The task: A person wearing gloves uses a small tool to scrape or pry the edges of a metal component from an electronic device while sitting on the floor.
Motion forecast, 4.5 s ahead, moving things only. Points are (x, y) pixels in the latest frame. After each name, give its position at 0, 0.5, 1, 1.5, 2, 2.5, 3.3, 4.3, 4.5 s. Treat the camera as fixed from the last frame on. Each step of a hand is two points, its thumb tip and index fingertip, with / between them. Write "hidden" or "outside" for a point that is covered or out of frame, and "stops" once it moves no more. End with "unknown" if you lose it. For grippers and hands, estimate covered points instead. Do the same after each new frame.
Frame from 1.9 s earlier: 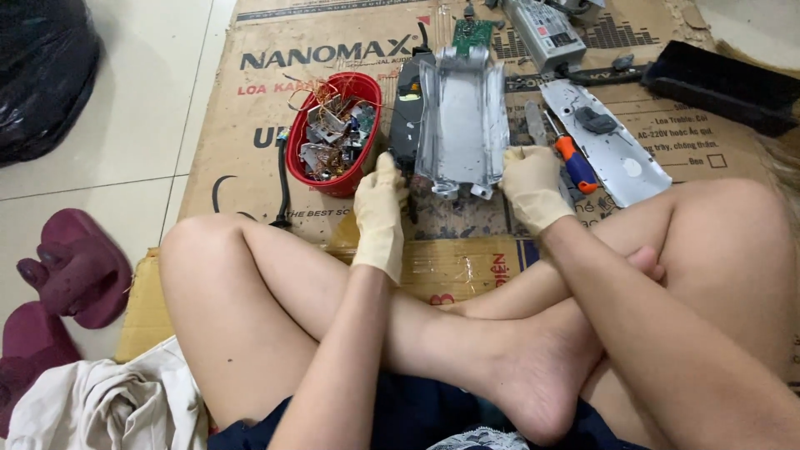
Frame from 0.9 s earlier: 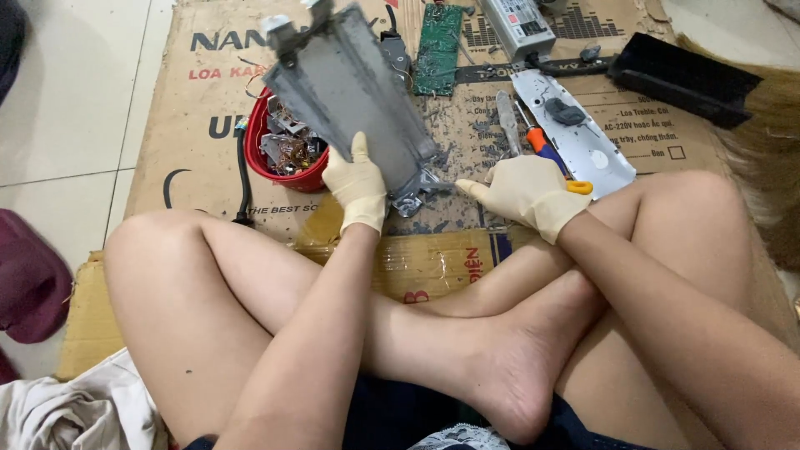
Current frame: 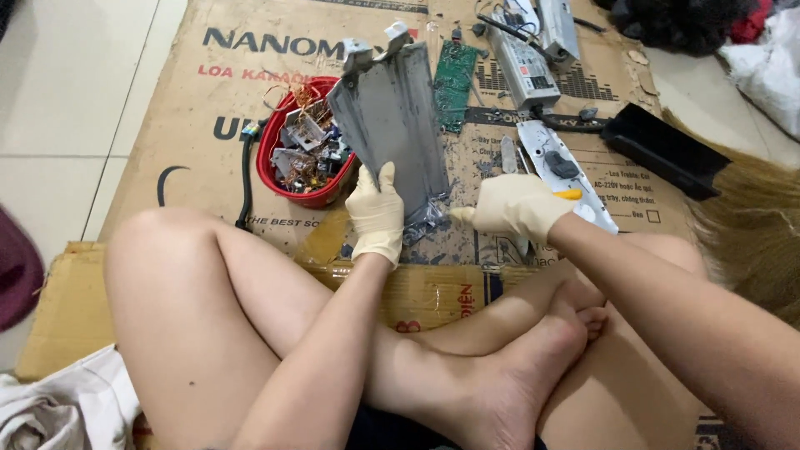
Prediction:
right hand: (454, 209)/(499, 220) (465, 218)/(507, 229) (463, 208)/(507, 224) (455, 207)/(497, 219) (463, 213)/(508, 229) (462, 208)/(505, 230) (468, 217)/(510, 233) (468, 216)/(503, 237) (469, 215)/(499, 236)

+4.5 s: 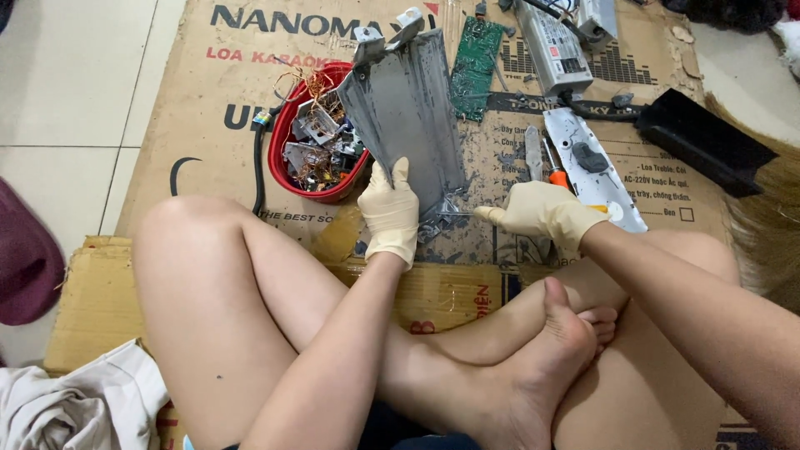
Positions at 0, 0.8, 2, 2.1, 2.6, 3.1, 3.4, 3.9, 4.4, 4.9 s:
gray ribbed metal casing: (404, 115) (404, 125) (415, 172) (411, 168) (397, 146) (390, 154) (398, 156) (410, 142) stops
yellow-handled knife: (478, 214) (481, 214) (519, 253) (515, 242) (493, 245) (495, 220) (500, 217) (494, 227) (494, 236) (516, 211)
left hand: (405, 160)/(393, 161) (405, 160)/(387, 160) (422, 194)/(381, 197) (418, 191)/(378, 191) (392, 174)/(355, 166) (387, 175)/(356, 172) (401, 172)/(368, 171) (410, 162)/(373, 157) (414, 161)/(373, 163) (409, 165)/(373, 164)
right hand: (486, 207)/(516, 229) (480, 212)/(514, 236) (538, 251)/(528, 247) (526, 252)/(517, 249) (514, 246)/(511, 245) (503, 231)/(496, 235) (504, 226)/(508, 227) (508, 228)/(521, 239) (505, 238)/(531, 248) (521, 221)/(507, 211)

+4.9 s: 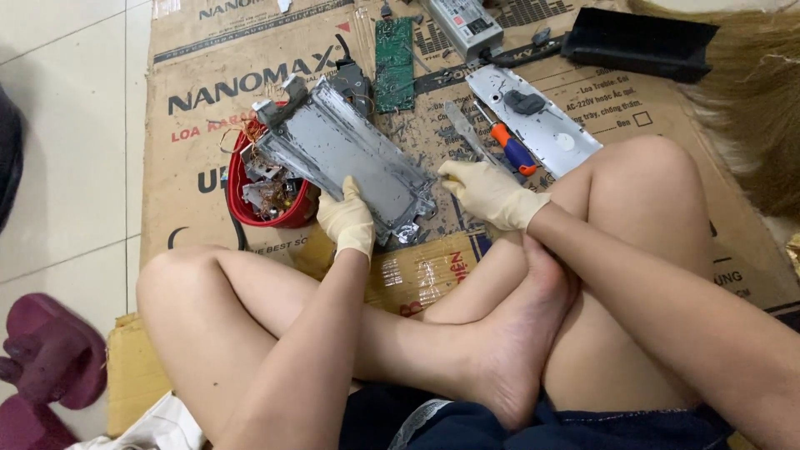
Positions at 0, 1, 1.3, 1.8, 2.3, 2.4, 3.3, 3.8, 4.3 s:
gray ribbed metal casing: (346, 156) (343, 163) (341, 163) (343, 162) (333, 156) (322, 150) (327, 136) stops
yellow-handled knife: (442, 179) (425, 204) (412, 202) (417, 207) (441, 195) (443, 189) (428, 199) (420, 194) (428, 198)
left hand: (350, 176)/(326, 186) (346, 181)/(331, 189) (346, 183)/(332, 192) (346, 184)/(333, 191) (344, 183)/(325, 188) (333, 184)/(315, 190) (363, 199)/(337, 186) stops
right hand: (447, 186)/(438, 182) (429, 198)/(474, 192) (412, 201)/(460, 179) (408, 202)/(455, 180) (451, 195)/(461, 201) (452, 188)/(462, 202) (426, 201)/(446, 200) (418, 194)/(439, 197) (428, 201)/(446, 199)

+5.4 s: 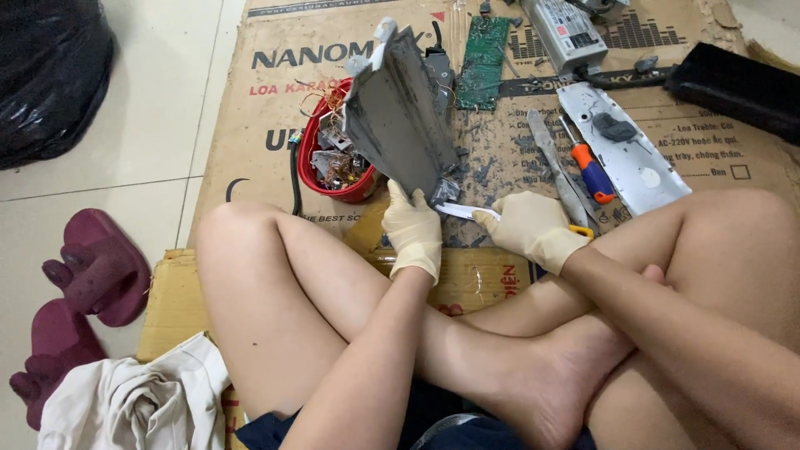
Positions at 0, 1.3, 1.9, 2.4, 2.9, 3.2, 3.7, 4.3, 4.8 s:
gray ribbed metal casing: (400, 115) (395, 117) (377, 128) (380, 125) (375, 140) (380, 137) (381, 135) (385, 136) (396, 138)
yellow-handled knife: (479, 214) (479, 217) (480, 213) (479, 217) (480, 205) (478, 205) (472, 228) (477, 218) (474, 232)
left hand: (421, 192)/(398, 173) (419, 194)/(397, 171) (411, 197)/(383, 182) (410, 198)/(383, 185) (411, 197)/(384, 187) (411, 195)/(385, 183) (413, 195)/(386, 186) (412, 198)/(389, 188) (414, 199)/(393, 187)
right hand: (478, 215)/(496, 217) (478, 220)/(494, 225) (479, 217)/(495, 217) (479, 217)/(497, 222) (481, 209)/(498, 216) (479, 208)/(501, 211) (474, 228)/(490, 236) (478, 222)/(497, 225) (473, 236)/(490, 237)

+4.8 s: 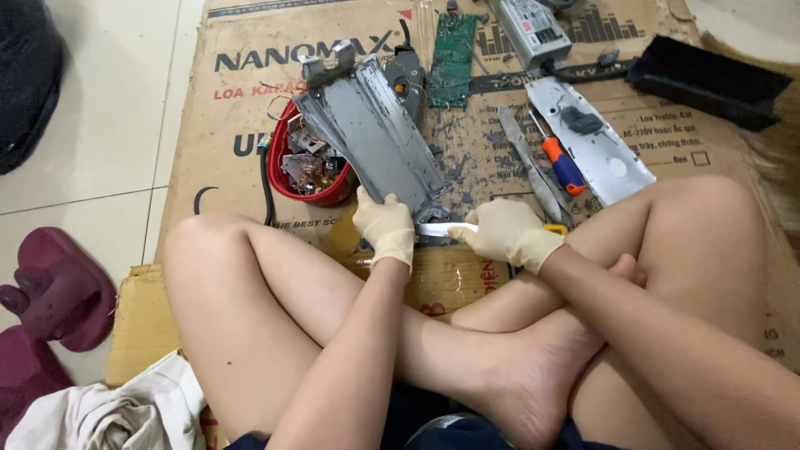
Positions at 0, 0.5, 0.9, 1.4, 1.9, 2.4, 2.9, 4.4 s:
gray ribbed metal casing: (372, 138) (374, 150) (363, 120) (363, 119) (362, 122) (365, 120) (364, 121) (371, 125)
yellow-handled knife: (452, 229) (455, 219) (462, 203) (457, 194) (447, 213) (449, 212) (454, 207) (447, 222)
left hand: (392, 198)/(371, 186) (398, 164)/(374, 186) (363, 147)/(361, 152) (370, 164)/(368, 172) (369, 168)/(366, 174) (373, 167)/(371, 176) (374, 168)/(372, 177) (377, 173)/(377, 182)
right hand: (452, 233)/(469, 233) (458, 223)/(473, 213) (460, 207)/(482, 207) (458, 195)/(478, 199) (450, 202)/(472, 223) (452, 215)/(474, 223) (456, 207)/(482, 217) (452, 226)/(474, 231)

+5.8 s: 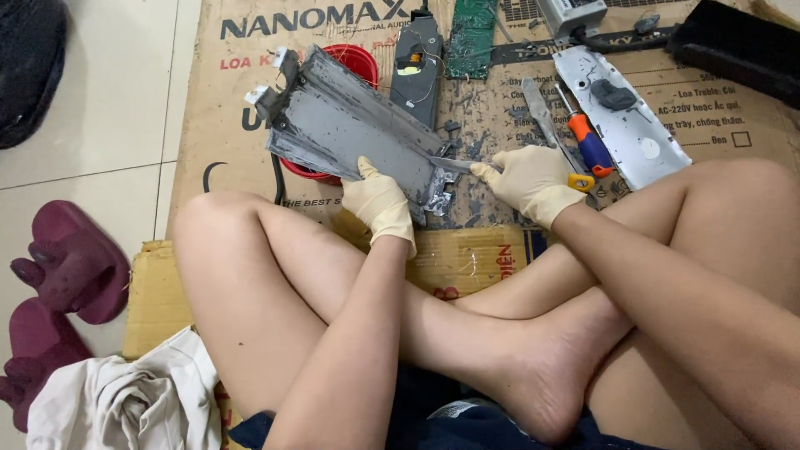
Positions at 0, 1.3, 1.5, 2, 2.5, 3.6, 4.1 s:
yellow-handled knife: (472, 167) (472, 178) (471, 183) (487, 173) (482, 185) (486, 178) (481, 191)
right hand: (474, 167)/(497, 170) (476, 182)/(498, 188) (481, 186)/(499, 202) (493, 178)/(514, 176) (491, 191)/(510, 205) (492, 181)/(510, 186) (484, 195)/(504, 200)

